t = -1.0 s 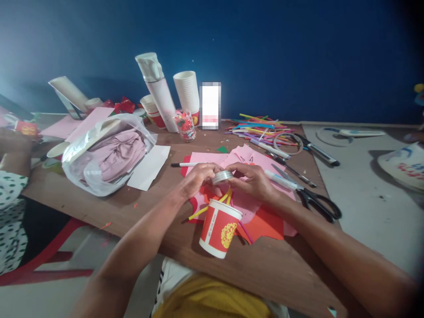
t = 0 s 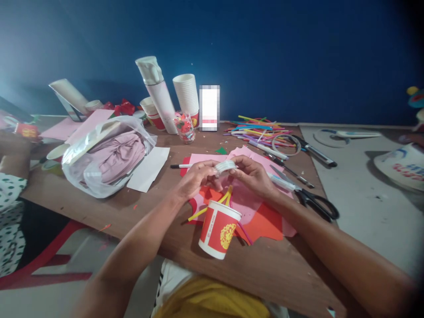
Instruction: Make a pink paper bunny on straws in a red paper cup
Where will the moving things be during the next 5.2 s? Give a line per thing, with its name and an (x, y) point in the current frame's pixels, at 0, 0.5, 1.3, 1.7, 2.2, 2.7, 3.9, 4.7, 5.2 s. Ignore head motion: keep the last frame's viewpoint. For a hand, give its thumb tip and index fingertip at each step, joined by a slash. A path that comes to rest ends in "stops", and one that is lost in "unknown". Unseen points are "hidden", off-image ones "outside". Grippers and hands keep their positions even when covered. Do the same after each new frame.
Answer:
left hand: (217, 172)/(224, 170) (223, 175)/(219, 179) (216, 174)/(222, 168) (217, 176)/(221, 176) (223, 172)/(225, 169) (225, 173)/(228, 164) (217, 165)/(217, 170) (223, 168)/(222, 170) (216, 161)/(221, 168)
right hand: (229, 171)/(229, 166) (226, 179)/(221, 170) (230, 174)/(229, 166) (227, 177)/(224, 172) (232, 168)/(228, 164) (230, 168)/(228, 160) (235, 161)/(229, 168) (235, 158)/(228, 166) (236, 157)/(230, 172)

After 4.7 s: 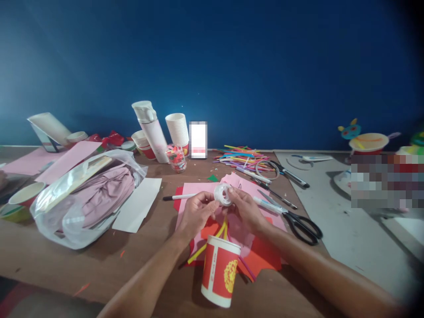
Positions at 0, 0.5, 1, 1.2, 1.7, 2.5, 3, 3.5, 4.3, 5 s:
small roll of clear tape: (223, 194) (222, 195) (217, 194) (217, 195) (216, 199) (220, 206) (218, 211) (220, 205) (221, 199) (222, 200)
left hand: (220, 201)/(218, 202) (213, 195)/(217, 200) (215, 197)/(214, 202) (216, 197)/(218, 196) (214, 200)/(214, 191) (216, 212)/(218, 206) (213, 211)/(219, 213) (217, 212)/(220, 209) (219, 209)/(222, 205) (219, 208)/(222, 204)
right hand: (229, 190)/(223, 197) (230, 189)/(225, 202) (222, 203)/(218, 198) (220, 204)/(217, 199) (220, 207)/(218, 198) (225, 210)/(217, 201) (222, 214)/(216, 206) (224, 207)/(219, 201) (228, 201)/(222, 193) (227, 204)/(222, 192)

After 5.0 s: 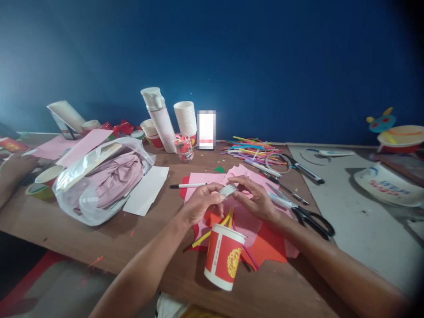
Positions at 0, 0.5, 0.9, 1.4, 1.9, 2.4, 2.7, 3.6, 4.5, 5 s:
left hand: (225, 197)/(228, 194) (220, 198)/(224, 199) (220, 195)/(224, 197) (218, 194)/(223, 197) (220, 192)/(223, 196) (218, 195)/(224, 195) (221, 195)/(226, 195) (225, 195)/(229, 193) (221, 196)/(224, 197) (224, 196)/(220, 200)
right hand: (233, 194)/(228, 182) (232, 196)/(225, 189) (232, 194)/(228, 186) (230, 195)/(226, 189) (231, 193)/(227, 185) (229, 194)/(225, 188) (233, 190)/(227, 184) (234, 186)/(229, 185) (230, 192)/(227, 187) (227, 196)/(224, 192)

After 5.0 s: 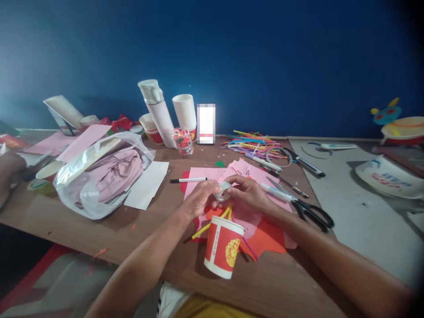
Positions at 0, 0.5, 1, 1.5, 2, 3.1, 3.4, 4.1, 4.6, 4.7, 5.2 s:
small roll of clear tape: (224, 190) (228, 182) (226, 187) (228, 184) (227, 186) (227, 186) (226, 186) (233, 183) (236, 198) (236, 199) (236, 203)
left hand: (224, 189)/(220, 193) (228, 189)/(229, 187) (224, 186)/(224, 189) (223, 193)/(227, 188) (224, 188)/(226, 189) (223, 189)/(226, 189) (223, 188)/(224, 189) (220, 178)/(223, 182) (230, 198)/(234, 196) (231, 200)/(233, 198) (227, 206)/(233, 205)
right hand: (227, 190)/(224, 186) (233, 179)/(227, 177) (229, 185)/(226, 179) (232, 181)/(228, 176) (229, 185)/(227, 178) (230, 184)/(225, 180) (229, 185)/(225, 183) (233, 179)/(228, 184) (235, 191)/(235, 204) (235, 192)/(235, 205) (235, 198)/(234, 209)

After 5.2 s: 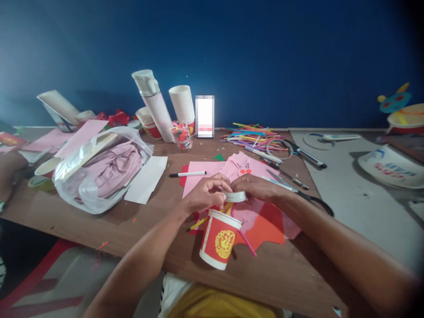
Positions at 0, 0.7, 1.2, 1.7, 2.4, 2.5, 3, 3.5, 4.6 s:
small roll of clear tape: (235, 196) (236, 193) (235, 182) (230, 182) (243, 190) (247, 194) (255, 190) (236, 182) (232, 191)
left hand: (225, 199)/(232, 197) (223, 195)/(233, 195) (225, 180)/(224, 178) (217, 180)/(219, 183) (221, 180)/(221, 184) (220, 180)/(220, 185) (214, 178)/(218, 182) (218, 174)/(225, 171) (222, 180)/(224, 177)
right hand: (233, 191)/(233, 202) (235, 190)/(235, 201) (233, 176)/(239, 187) (231, 176)/(229, 182) (237, 185)/(228, 193) (238, 188)/(230, 195) (252, 183)/(236, 195) (237, 178)/(229, 175) (234, 186)/(230, 182)

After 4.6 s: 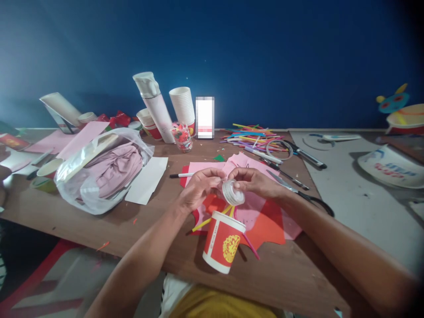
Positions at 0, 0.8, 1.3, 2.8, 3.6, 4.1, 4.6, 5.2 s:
small roll of clear tape: (233, 192) (232, 188) (232, 189) (232, 190) (228, 184) (227, 180) (226, 179) (227, 188)
left hand: (222, 180)/(224, 177) (224, 179)/(220, 184) (225, 182)/(222, 184) (223, 181)/(219, 184) (217, 171)/(214, 173) (220, 172)/(217, 174) (224, 174)/(221, 175) (224, 178)/(224, 172)
right hand: (234, 186)/(230, 182) (233, 184)/(233, 181) (232, 184)/(232, 181) (233, 185)/(232, 182) (230, 180)/(224, 178) (229, 175)/(225, 168) (229, 176)/(222, 170) (232, 174)/(228, 176)

